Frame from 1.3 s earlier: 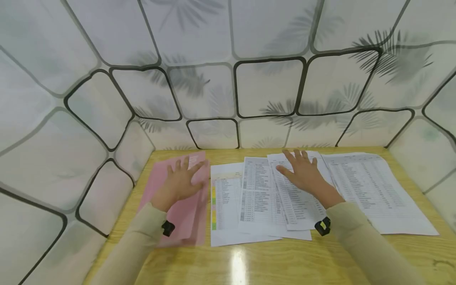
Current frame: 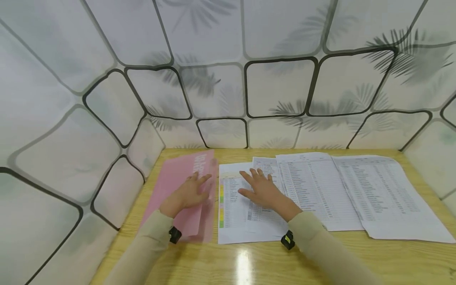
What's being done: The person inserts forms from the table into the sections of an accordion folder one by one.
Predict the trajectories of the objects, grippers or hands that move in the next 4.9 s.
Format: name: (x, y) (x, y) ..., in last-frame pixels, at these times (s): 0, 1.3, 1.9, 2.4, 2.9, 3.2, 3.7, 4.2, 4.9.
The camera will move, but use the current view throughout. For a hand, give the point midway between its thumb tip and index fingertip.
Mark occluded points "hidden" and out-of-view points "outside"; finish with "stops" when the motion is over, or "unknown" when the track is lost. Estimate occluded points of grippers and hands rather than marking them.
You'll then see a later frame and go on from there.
left hand: (209, 184) (201, 180) (192, 176) (180, 169) (177, 169) (172, 168) (169, 167) (171, 166) (174, 168)
right hand: (240, 181) (213, 204) (213, 205) unknown

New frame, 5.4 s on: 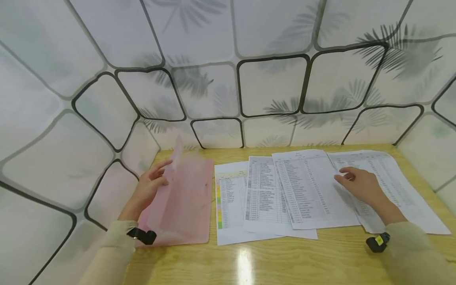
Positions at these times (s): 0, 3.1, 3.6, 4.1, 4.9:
white printed form: (379, 189) hidden hidden (323, 174) (291, 170)

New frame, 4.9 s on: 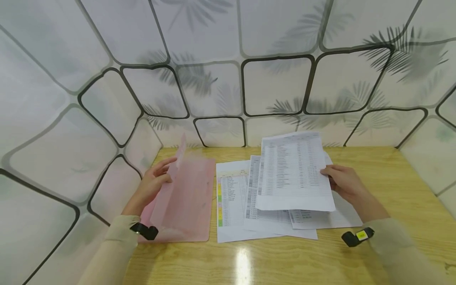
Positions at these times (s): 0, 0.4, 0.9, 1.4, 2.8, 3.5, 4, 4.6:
white printed form: (293, 170) (277, 169) (260, 167) (243, 167) (214, 179) (204, 182) (198, 183) (194, 182)
right hand: (319, 169) (303, 166) (285, 163) (270, 161) (239, 168) (228, 169) (221, 171) (216, 171)

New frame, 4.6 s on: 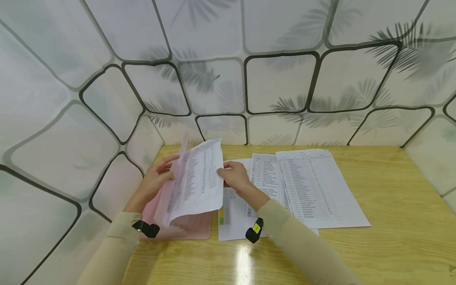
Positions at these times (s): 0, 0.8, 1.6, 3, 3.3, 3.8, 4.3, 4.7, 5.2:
white printed form: (195, 180) (196, 180) (190, 181) (184, 184) (183, 184) stops
right hand: (217, 169) (221, 168) (211, 173) (198, 179) (196, 179) (194, 180) stops

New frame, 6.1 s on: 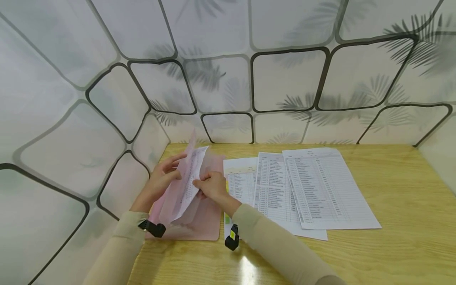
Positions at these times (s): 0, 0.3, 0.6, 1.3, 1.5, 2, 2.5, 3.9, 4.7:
right hand: (196, 183) (196, 183) (199, 183) (240, 173) (252, 171) (287, 170) (323, 173) (349, 186) (354, 183)

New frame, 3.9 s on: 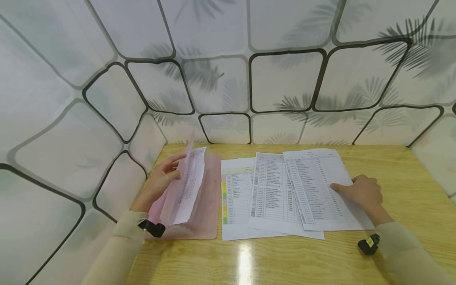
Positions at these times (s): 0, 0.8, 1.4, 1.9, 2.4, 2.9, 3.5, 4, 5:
white printed form: (325, 188) (325, 188) (321, 184) (305, 180) (287, 179) (270, 177) (251, 179) (242, 185) (228, 181)
right hand: (345, 186) (350, 183) (346, 177) (327, 175) (308, 173) (291, 171) (272, 172) (263, 174) (252, 172)

